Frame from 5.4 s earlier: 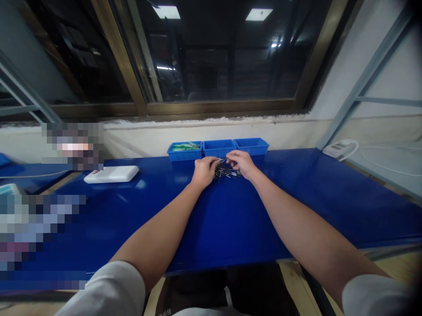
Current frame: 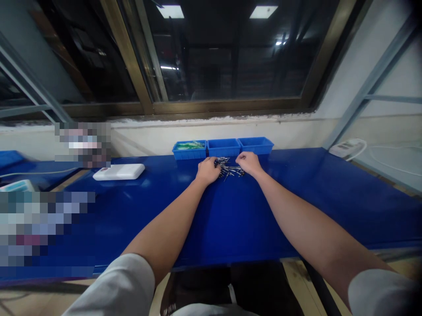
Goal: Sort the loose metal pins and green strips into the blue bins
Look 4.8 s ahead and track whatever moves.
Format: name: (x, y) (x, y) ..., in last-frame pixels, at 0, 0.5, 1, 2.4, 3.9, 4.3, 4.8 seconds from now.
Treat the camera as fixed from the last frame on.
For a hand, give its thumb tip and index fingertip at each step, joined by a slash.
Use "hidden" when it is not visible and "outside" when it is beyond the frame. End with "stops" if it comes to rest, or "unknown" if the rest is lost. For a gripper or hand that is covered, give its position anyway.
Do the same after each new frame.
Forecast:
right hand: (238, 161)/(236, 161) (230, 167)/(231, 168) (228, 159)/(229, 164) (234, 154)/(233, 155) (228, 163)/(233, 160) (228, 165)/(230, 165) (230, 165)/(229, 166)

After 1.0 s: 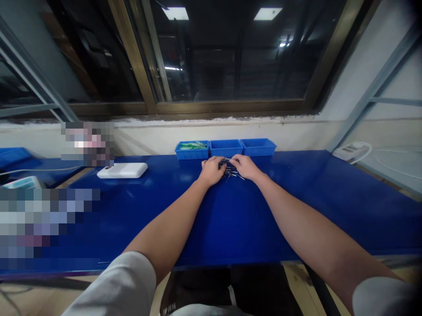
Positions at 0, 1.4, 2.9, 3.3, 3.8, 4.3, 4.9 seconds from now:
right hand: (230, 160)/(231, 165) (236, 154)/(235, 156) (230, 164)/(235, 161) (230, 166)/(232, 166) stops

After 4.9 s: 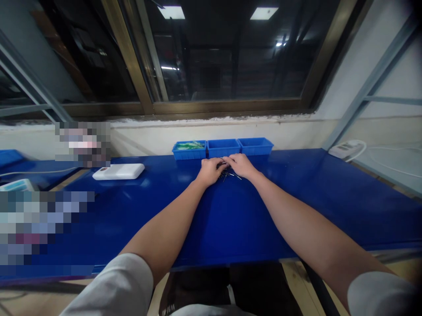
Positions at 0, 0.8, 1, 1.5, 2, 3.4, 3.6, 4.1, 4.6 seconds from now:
metal pin: (224, 161) (236, 149) (241, 146) (241, 147) (250, 151) hidden hidden hidden hidden
metal pin: hidden hidden hidden hidden hidden (224, 160) (227, 158) (242, 140) hidden
left hand: (226, 164)/(227, 165) (220, 161)/(220, 157) (218, 163)/(219, 157) (219, 164)/(218, 156) (219, 164)/(219, 157) (226, 163)/(228, 165) (223, 161)/(225, 163) (221, 162)/(218, 154) (220, 163)/(216, 154)
right hand: (223, 158)/(228, 167) (237, 150)/(237, 150) (238, 153)/(243, 143) (237, 155)/(241, 144) (249, 155)/(247, 148) (222, 159)/(226, 162) (227, 155)/(230, 158) (246, 146)/(244, 141) (241, 151)/(243, 148)

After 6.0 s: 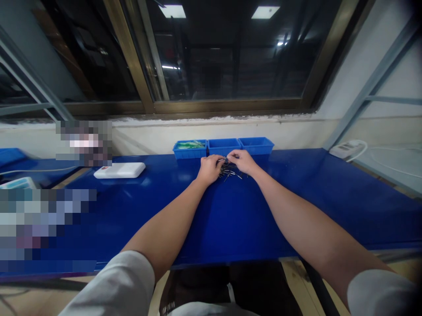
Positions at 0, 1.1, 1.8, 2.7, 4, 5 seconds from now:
metal pin: (226, 158) (244, 144) hidden hidden hidden hidden
left hand: (224, 161)/(225, 159) (217, 162)/(216, 158) (226, 166)/(223, 161) (224, 166)/(224, 166) (222, 160)/(224, 160) (216, 158)/(213, 149)
right hand: (228, 157)/(227, 160) (243, 148)/(244, 141) (226, 164)/(228, 158) (228, 164)/(228, 166) (227, 155)/(229, 164) (270, 137)/(252, 140)

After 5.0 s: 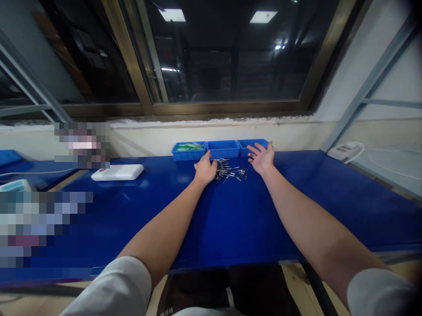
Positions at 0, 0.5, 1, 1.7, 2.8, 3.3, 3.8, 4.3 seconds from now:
left hand: (215, 160)/(211, 151) (217, 163)/(215, 159) (218, 164)/(217, 161) (220, 161)/(222, 163) (213, 161)/(218, 159) (214, 163)/(216, 159) (215, 163)/(217, 158) (222, 164)/(224, 164)
right hand: (269, 139)/(250, 142) (235, 164)/(233, 163) (233, 159)/(234, 165) (226, 158)/(229, 166) (259, 139)/(248, 142) (236, 169)/(236, 167) (231, 166)/(235, 168) (225, 161)/(224, 166)

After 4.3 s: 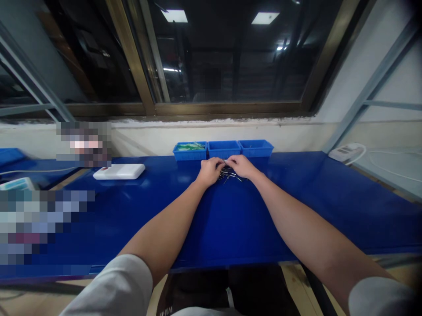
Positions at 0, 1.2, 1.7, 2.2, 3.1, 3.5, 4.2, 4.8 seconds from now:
left hand: (223, 164)/(225, 164) (216, 158)/(217, 156) (218, 161)/(216, 155) (230, 171)/(217, 161) (226, 168)/(224, 167) (224, 164)/(225, 161) (221, 161)/(223, 162) (213, 161)/(216, 155)
right hand: (226, 161)/(225, 166) (255, 139)/(244, 145) (240, 150)/(241, 150) (241, 184)/(237, 170) (229, 168)/(227, 168) (229, 159)/(229, 166) (226, 159)/(227, 161) (262, 139)/(250, 146)

